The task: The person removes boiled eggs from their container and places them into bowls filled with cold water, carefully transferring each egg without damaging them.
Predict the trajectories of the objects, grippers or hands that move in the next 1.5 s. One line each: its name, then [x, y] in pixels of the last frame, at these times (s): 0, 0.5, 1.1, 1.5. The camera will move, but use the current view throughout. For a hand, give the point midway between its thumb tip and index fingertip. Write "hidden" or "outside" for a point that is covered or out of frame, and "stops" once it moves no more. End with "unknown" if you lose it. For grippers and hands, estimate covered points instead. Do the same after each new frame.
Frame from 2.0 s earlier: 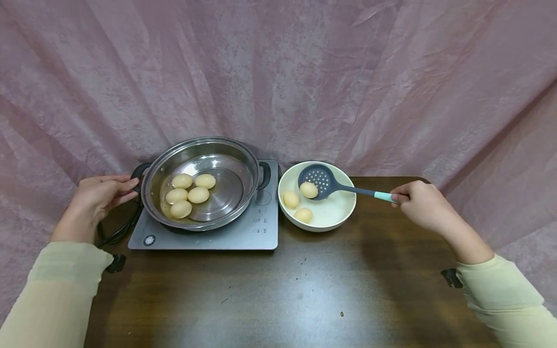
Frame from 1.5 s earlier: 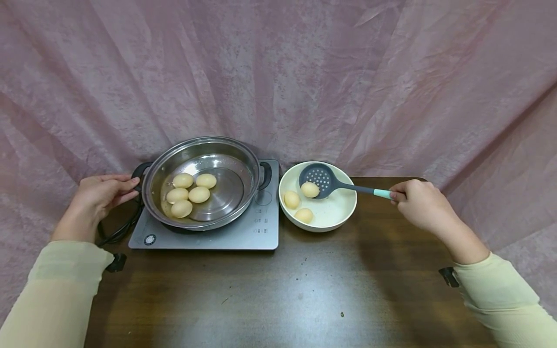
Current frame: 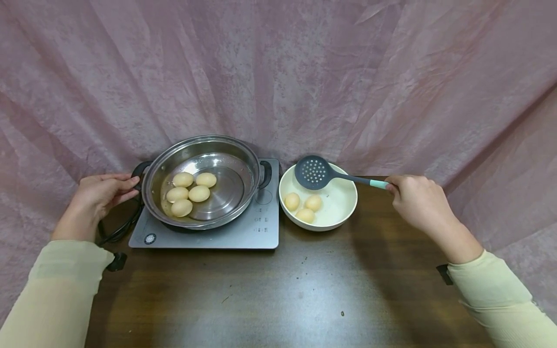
gray slotted spoon with mint band: [340, 175] [331, 168] [285, 152] [258, 162]
right hand: [387, 190] [377, 183] [333, 169] [303, 174]

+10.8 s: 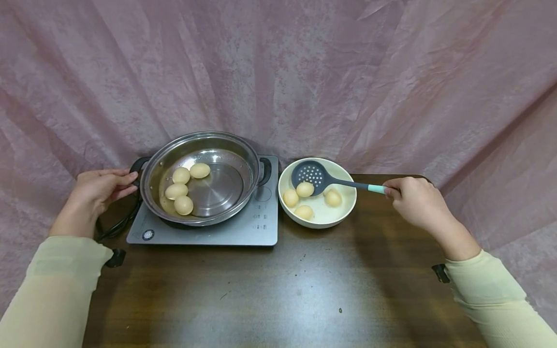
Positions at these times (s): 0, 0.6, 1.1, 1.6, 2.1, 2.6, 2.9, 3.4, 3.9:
gray slotted spoon with mint band: [338, 181] [339, 180] [339, 178] [336, 176] [336, 177] [337, 175] [336, 174] [336, 173] [321, 161]
pale brown boiled egg: [305, 189] [307, 195] [315, 204] stops
right hand: [381, 190] [383, 189] [382, 186] [380, 187] [382, 188] [383, 188] [382, 187] [383, 186] [369, 179]

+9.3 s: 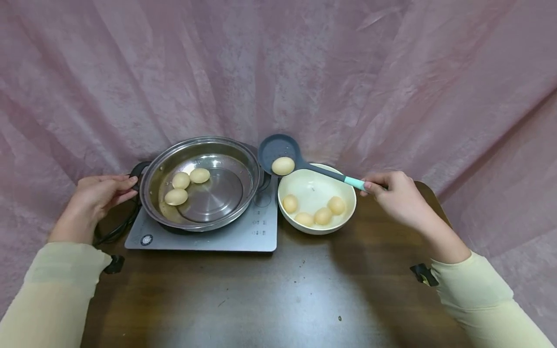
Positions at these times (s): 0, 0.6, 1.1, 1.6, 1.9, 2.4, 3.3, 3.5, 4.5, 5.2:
gray slotted spoon with mint band: [310, 167] [338, 178] [341, 182] [342, 182] [341, 182] [342, 180] [337, 178] [337, 178] [277, 154] [239, 173]
pale brown boiled egg: [283, 166] [310, 177] [316, 183] [318, 186] [317, 187] [316, 203] [316, 203] [316, 203] [316, 203] hidden
right hand: [358, 186] [384, 195] [388, 199] [387, 198] [386, 196] [386, 196] [382, 193] [382, 193] [327, 172] [281, 186]

